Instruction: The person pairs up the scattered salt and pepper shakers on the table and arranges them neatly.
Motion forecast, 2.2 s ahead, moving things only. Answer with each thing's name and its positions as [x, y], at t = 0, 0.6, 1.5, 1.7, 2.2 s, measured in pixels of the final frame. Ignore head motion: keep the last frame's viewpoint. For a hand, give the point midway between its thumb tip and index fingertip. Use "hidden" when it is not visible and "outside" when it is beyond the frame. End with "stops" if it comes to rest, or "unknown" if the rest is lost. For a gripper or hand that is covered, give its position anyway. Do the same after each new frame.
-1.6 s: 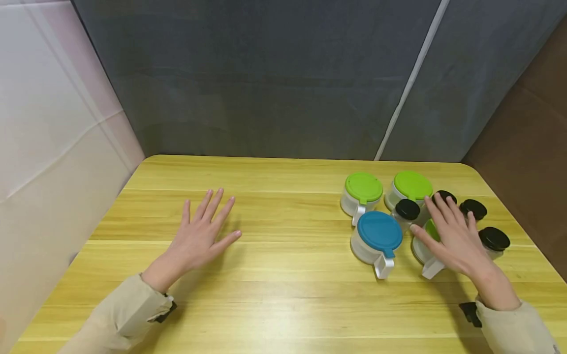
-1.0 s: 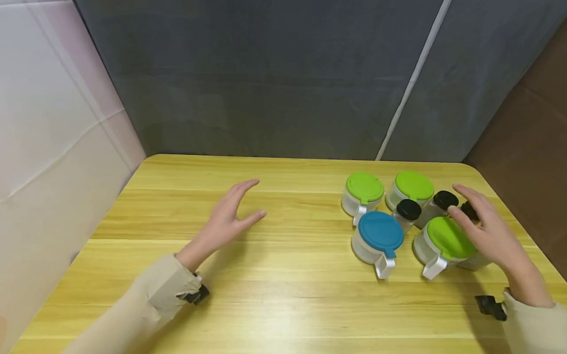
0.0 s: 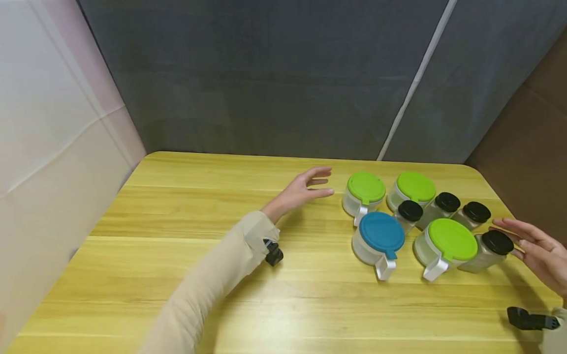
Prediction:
left hand: [318, 179] [335, 178] [345, 184] [346, 184] [349, 188]
right hand: [494, 229] [479, 237] stops

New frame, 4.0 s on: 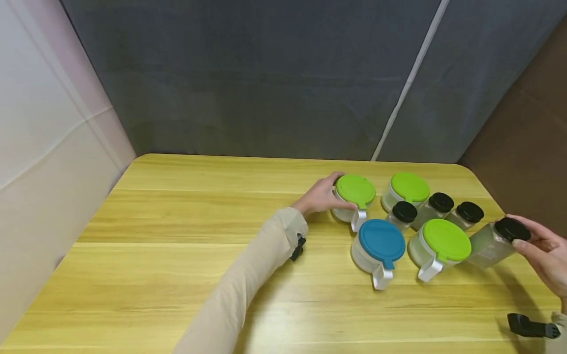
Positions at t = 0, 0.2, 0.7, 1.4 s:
green-lidded seasoning pot: [353, 198] [351, 198] [344, 196] [322, 191]
black-capped glass shaker: [496, 243] [501, 241] [513, 235] [517, 210]
left hand: [339, 190] [337, 189] [329, 186] [307, 180]
right hand: [498, 230] [503, 229] [515, 217] [515, 189]

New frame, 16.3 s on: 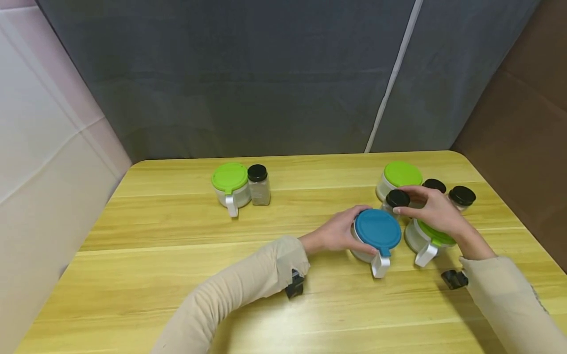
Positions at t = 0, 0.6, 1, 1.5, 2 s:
blue-lidded seasoning pot: [376, 237] [373, 238] [369, 240] [353, 240] [336, 235]
left hand: [361, 228] [359, 228] [354, 230] [340, 231] [323, 225]
right hand: [382, 199] [384, 197] [387, 195] [389, 194] [391, 191]

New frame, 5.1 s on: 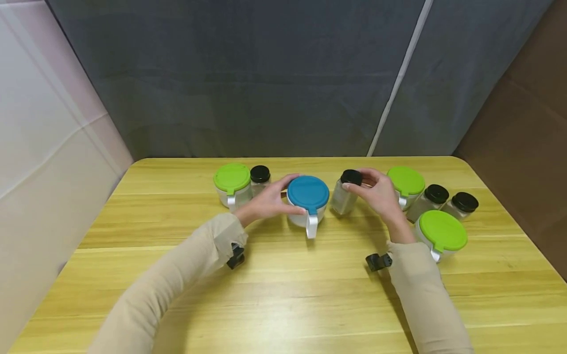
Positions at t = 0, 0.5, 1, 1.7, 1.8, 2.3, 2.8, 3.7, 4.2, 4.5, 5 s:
blue-lidded seasoning pot: [307, 202] [311, 199] [314, 198] [319, 196] [319, 196] [319, 194] stops
left hand: [292, 192] [295, 189] [300, 187] [303, 187] [302, 187] [302, 184] [301, 181] unknown
right hand: [337, 178] [336, 179] [335, 177] [336, 177] [335, 176] [335, 175] [335, 172] [335, 173] [337, 172] [344, 167] [363, 162]

